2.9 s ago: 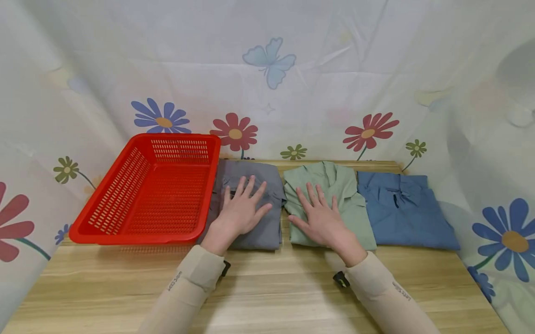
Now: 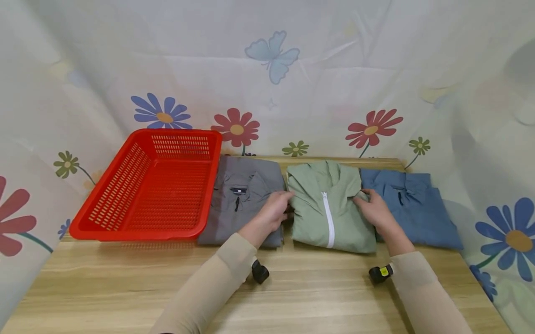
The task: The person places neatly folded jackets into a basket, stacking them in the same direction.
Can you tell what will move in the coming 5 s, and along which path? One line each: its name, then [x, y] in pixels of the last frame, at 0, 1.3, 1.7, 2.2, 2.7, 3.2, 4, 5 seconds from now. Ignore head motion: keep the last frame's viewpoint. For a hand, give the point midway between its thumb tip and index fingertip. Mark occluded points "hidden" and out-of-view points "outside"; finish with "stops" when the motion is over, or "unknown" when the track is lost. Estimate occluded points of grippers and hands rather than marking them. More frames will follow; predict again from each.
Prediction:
folded light green jacket: [329, 207] [331, 219] [328, 214] [316, 209] [296, 205] [269, 200] [234, 193] [206, 183]
left hand: [290, 192] [292, 200] [289, 196] [278, 191] [258, 188] [232, 184] [201, 176] [175, 170]
right hand: [351, 192] [352, 202] [351, 196] [340, 189] [319, 183] [293, 176] [262, 169] [238, 161]

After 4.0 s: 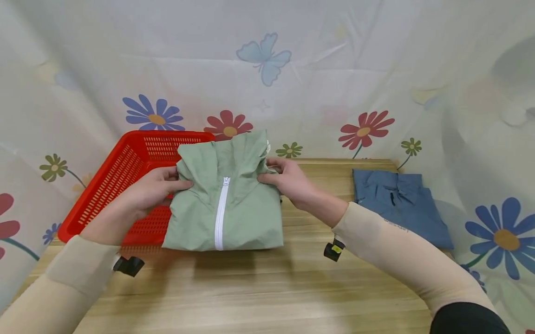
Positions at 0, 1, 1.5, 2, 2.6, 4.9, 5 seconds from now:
folded light green jacket: [226, 195] [198, 185] [179, 187] [170, 187] [161, 188] [154, 194] [154, 194]
folded gray jacket: [254, 208] [254, 208] [254, 208] [254, 208] [254, 208] [254, 208] [243, 198]
left hand: [193, 178] [167, 172] [152, 175] [145, 175] [133, 171] stops
right hand: [254, 170] [230, 163] [217, 168] [210, 172] [199, 175] [233, 192] [234, 194]

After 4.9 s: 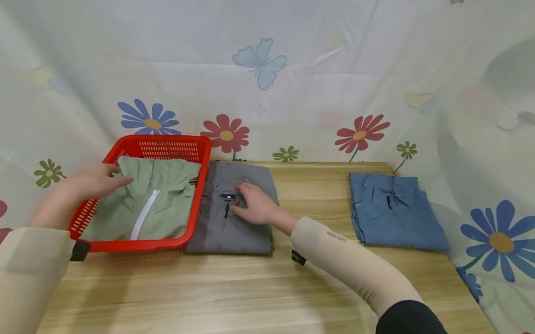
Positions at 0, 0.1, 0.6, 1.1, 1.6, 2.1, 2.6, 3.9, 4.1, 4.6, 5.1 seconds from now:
folded gray jacket: [233, 209] [233, 209] [234, 209] [242, 210] [256, 214] [266, 217] [274, 218] stops
left hand: [126, 177] [129, 178] [143, 180] [154, 181] [179, 186] [220, 195] [245, 211] [234, 205] stops
right hand: [229, 196] [230, 198] [236, 206] [244, 209] [258, 213] [267, 216] [277, 215] [299, 207] [296, 208] [294, 204] [294, 203]

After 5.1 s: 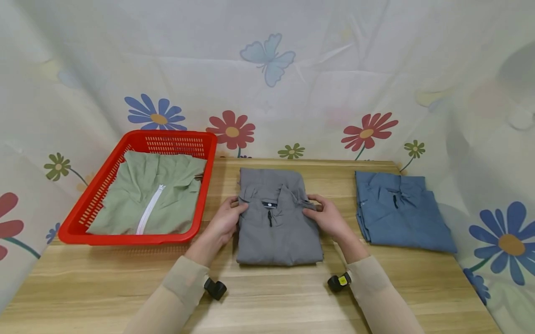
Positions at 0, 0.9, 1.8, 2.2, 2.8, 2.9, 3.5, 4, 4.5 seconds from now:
folded gray jacket: [277, 216] [276, 213] [251, 208] [250, 202] [230, 194] [225, 193] [203, 190] [185, 187] [166, 184]
left hand: [241, 199] [242, 192] [214, 181] [214, 176] [194, 166] [190, 165] [171, 165] [154, 163] [136, 157]
right hand: [298, 201] [295, 191] [272, 179] [273, 169] [257, 166] [253, 166] [234, 173] [219, 170] [203, 164]

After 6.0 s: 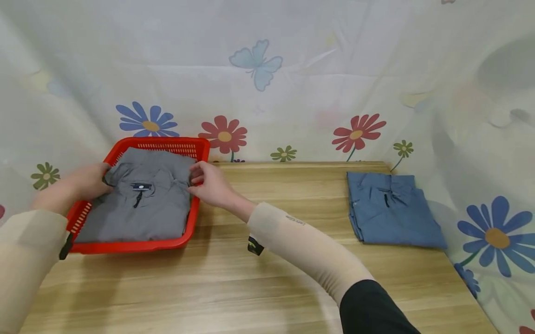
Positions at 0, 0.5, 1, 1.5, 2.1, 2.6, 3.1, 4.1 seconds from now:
folded blue jacket: [392, 210] [392, 210] [392, 210] [392, 210] [392, 210] [392, 210] [390, 209] [374, 207]
right hand: [187, 180] [193, 193] [208, 224] [236, 239] [291, 218] [345, 202] [376, 198] [359, 199]

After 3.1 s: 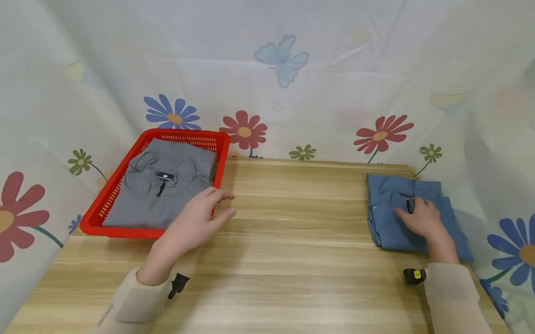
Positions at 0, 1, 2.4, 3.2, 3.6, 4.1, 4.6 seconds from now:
folded blue jacket: [414, 216] [395, 213] [331, 209] [301, 210] stops
left hand: [231, 205] [252, 216] [267, 211] [262, 206] [256, 203] [257, 200] [257, 199]
right hand: [397, 203] [379, 203] [321, 204] [294, 209] [299, 202] [329, 204] [323, 206]

